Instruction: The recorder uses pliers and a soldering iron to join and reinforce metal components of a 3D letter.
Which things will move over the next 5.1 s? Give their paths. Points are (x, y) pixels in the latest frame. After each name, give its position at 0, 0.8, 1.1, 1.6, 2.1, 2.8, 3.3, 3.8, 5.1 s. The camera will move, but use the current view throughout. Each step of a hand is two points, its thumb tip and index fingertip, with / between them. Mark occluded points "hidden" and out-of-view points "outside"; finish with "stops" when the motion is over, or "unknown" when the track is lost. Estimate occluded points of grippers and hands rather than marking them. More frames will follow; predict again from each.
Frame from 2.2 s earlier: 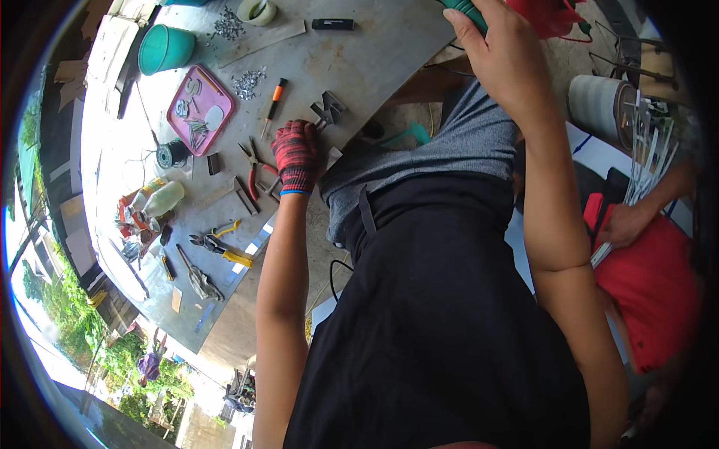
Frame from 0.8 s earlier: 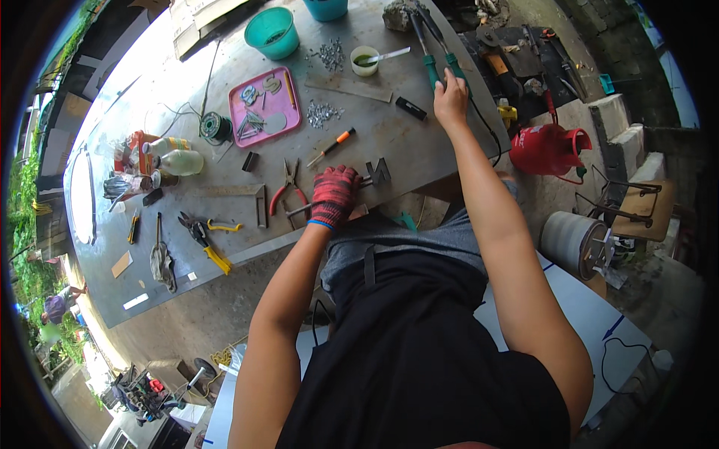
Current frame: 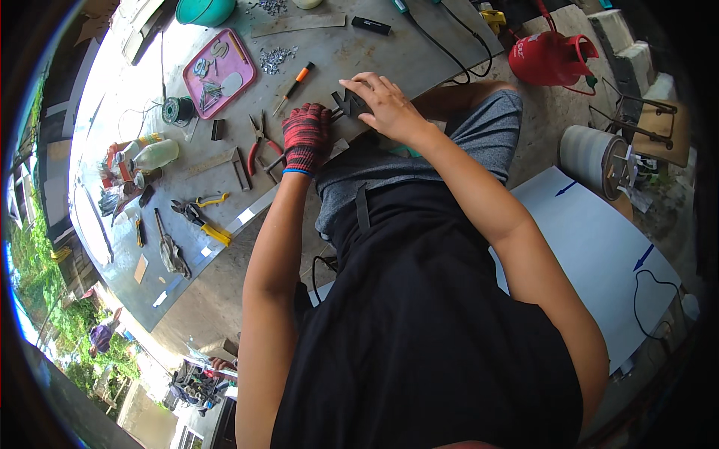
3D sheet-metal letter N: (349, 103) (354, 95) (376, 89) (377, 102) (341, 125) (331, 134) (320, 128) (289, 127) (287, 144)
T-handled forked metal tool: (303, 141) (298, 137) (299, 139) (271, 168) stops
left hand: (328, 115)/(322, 114) (315, 105)/(311, 105) (322, 105)/(315, 106) (351, 116)/(325, 90) (356, 145)/(341, 102) (334, 136)/(353, 112) (322, 124)/(344, 109) (279, 134)/(318, 107) (245, 143)/(318, 114)
right hand: (363, 114)/(343, 81) (365, 102)/(347, 76) (387, 110)/(372, 70) (394, 130)/(383, 63) (357, 144)/(364, 98) (366, 147)/(362, 115) (391, 120)/(386, 98) (388, 129)/(381, 115) (381, 154)/(374, 139)

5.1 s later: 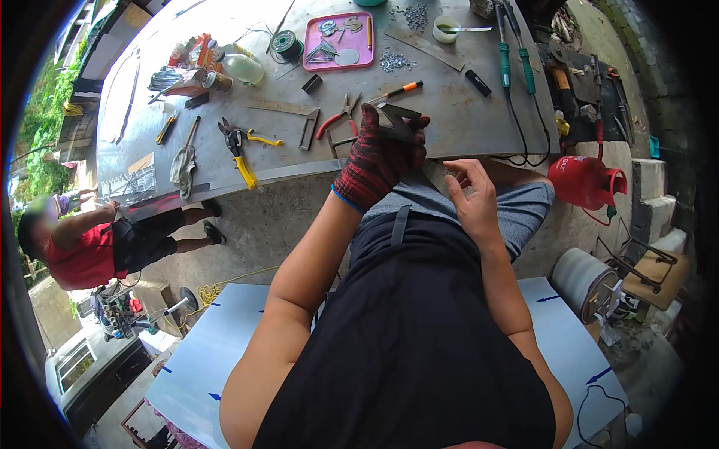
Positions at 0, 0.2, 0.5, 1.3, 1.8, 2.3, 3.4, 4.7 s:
3D sheet-metal letter N: (397, 121) (395, 123) (396, 121) (407, 133) (338, 144) (321, 154) (326, 151) (410, 147)
red-handled needle-nose pliers: (345, 113) (345, 113) (345, 113) (345, 113) (345, 113) (346, 113) (315, 81) (448, 185)
left hand: (357, 101)/(420, 119) (354, 102)/(419, 120) (355, 102)/(410, 118) (400, 132)/(408, 127) (303, 146)/(347, 138) (322, 156)/(332, 151) (336, 151)/(336, 142) (421, 163)/(433, 120)
right hand: (448, 177)/(448, 163) (446, 178)/(447, 164) (445, 179)/(445, 166) (451, 174)/(450, 161) (424, 160)/(423, 152) (354, 124)/(364, 119) (324, 92)/(332, 85) (446, 205)/(435, 204)

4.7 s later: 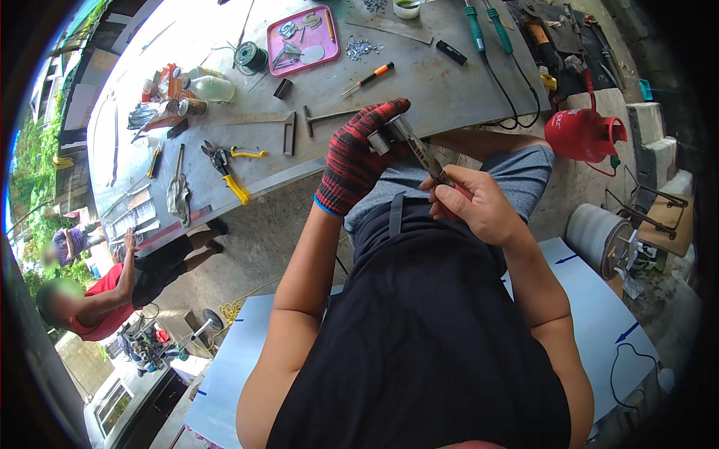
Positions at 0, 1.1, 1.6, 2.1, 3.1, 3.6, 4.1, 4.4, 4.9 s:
3D sheet-metal letter N: (389, 135) (400, 142) (400, 143) (403, 144) (398, 152) (399, 152) (400, 149) (382, 141) (386, 152)
red-handled needle-nose pliers: (433, 167) (432, 167) (433, 167) (439, 169) (436, 179) (435, 177) (437, 174) (432, 180) (426, 186)
left hand: (404, 148)/(406, 102) (414, 160)/(418, 112) (414, 159)/(416, 116) (418, 160)/(418, 120) (413, 168)/(419, 125) (411, 164)/(414, 128) (413, 162)/(413, 129) (408, 155)/(406, 123) (416, 168)/(417, 128)
right hand: (436, 188)/(425, 188) (440, 180)/(433, 188) (439, 180)/(436, 190) (442, 183)/(446, 184) (434, 195)/(439, 196) (437, 189)/(444, 191) (441, 185)/(439, 190) (435, 192)/(418, 198) (432, 189)/(406, 207)

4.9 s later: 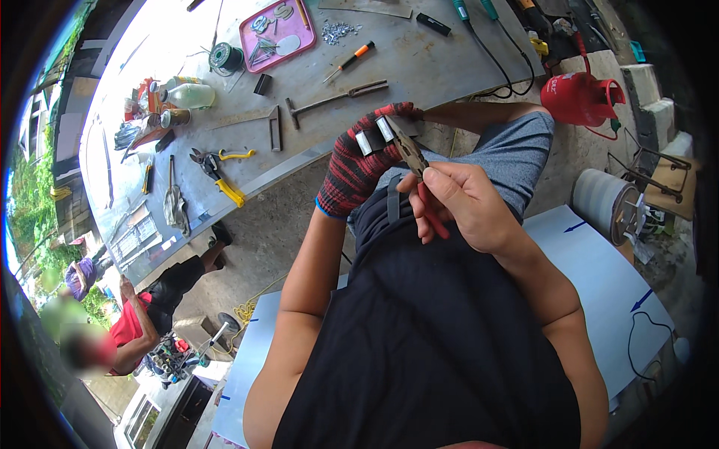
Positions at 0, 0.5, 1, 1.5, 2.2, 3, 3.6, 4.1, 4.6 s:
3D sheet-metal letter N: (374, 136) (379, 132) (382, 127) (382, 127) (388, 113) (390, 106) (389, 116) (392, 122) (384, 122)
red-handled needle-nose pliers: (418, 169) (422, 167) (426, 164) (425, 164) (459, 151) (442, 155) (448, 158) (441, 157) (433, 156)
left hand: (408, 149)/(404, 106) (411, 144)/(408, 105) (411, 140)/(408, 106) (411, 140)/(411, 108) (402, 124)/(410, 106) (361, 110)/(399, 94) (399, 138)/(394, 95) (407, 147)/(400, 107) (400, 144)/(388, 102)
right hand: (427, 170)/(401, 192) (433, 163)/(408, 193) (438, 158)/(409, 184) (438, 159)/(411, 186) (458, 174)/(434, 170) (446, 173)/(447, 159) (448, 169)/(458, 152) (445, 169)/(456, 159) (438, 169)/(447, 157)

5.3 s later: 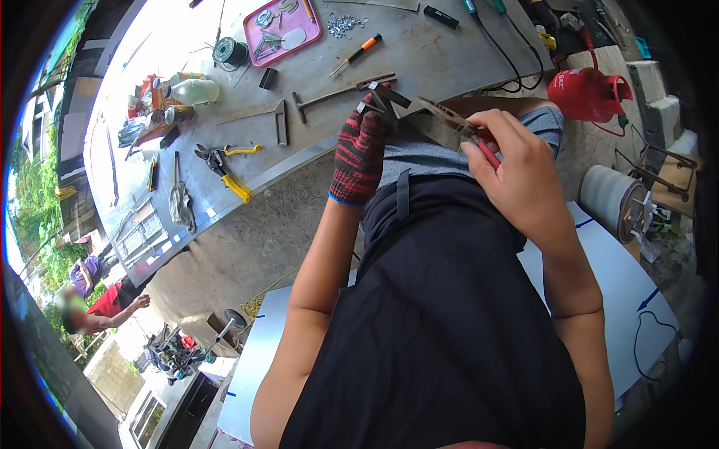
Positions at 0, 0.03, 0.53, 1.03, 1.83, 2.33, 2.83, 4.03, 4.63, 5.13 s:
3D sheet-metal letter N: (383, 102) (385, 102) (413, 80) (409, 85) stops
red-handled needle-nose pliers: (465, 128) (468, 123) (462, 112) (458, 110) (450, 83) (445, 64) stops
left hand: (375, 114)/(378, 87) (375, 111)/(380, 88) (418, 87)/(400, 75) (396, 99)/(385, 85) (403, 80)/(382, 72) (402, 81)/(381, 73) (403, 81)/(385, 72) (388, 85)/(397, 79) (392, 100)/(396, 83) (395, 99)/(397, 88)
right hand: (467, 148)/(474, 131) (470, 142)/(477, 126) (464, 123)/(470, 117) (459, 121)/(459, 117) (446, 93)/(455, 75) (422, 91)/(422, 69) (418, 98)/(413, 79) (415, 99)/(415, 76) (416, 99)/(415, 75) (425, 104)/(418, 87)

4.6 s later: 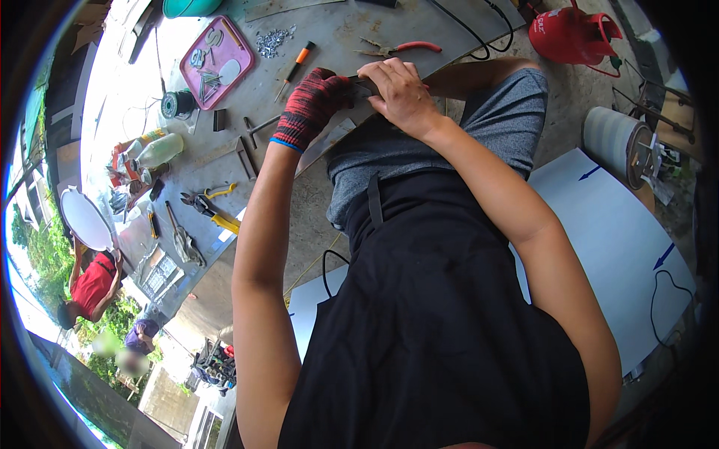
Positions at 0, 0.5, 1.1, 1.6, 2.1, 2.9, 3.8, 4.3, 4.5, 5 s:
orange and black screwdriver: (295, 68) (295, 68) (295, 68) (295, 68) (295, 68) (295, 68) (284, 55) (289, 54) stops
left hand: (348, 103)/(348, 84) (350, 103)/(349, 90) (354, 100)/(353, 86) (345, 82)/(321, 69) unknown
right hand: (372, 97)/(362, 74) (382, 102)/(368, 88) (390, 99)/(362, 89) (394, 99)/(363, 89) (395, 93)/(369, 76) (417, 98)/(408, 84) (299, 25)/(294, 25) (295, 26)/(291, 23) (296, 28)/(290, 24) (297, 26)/(296, 22)

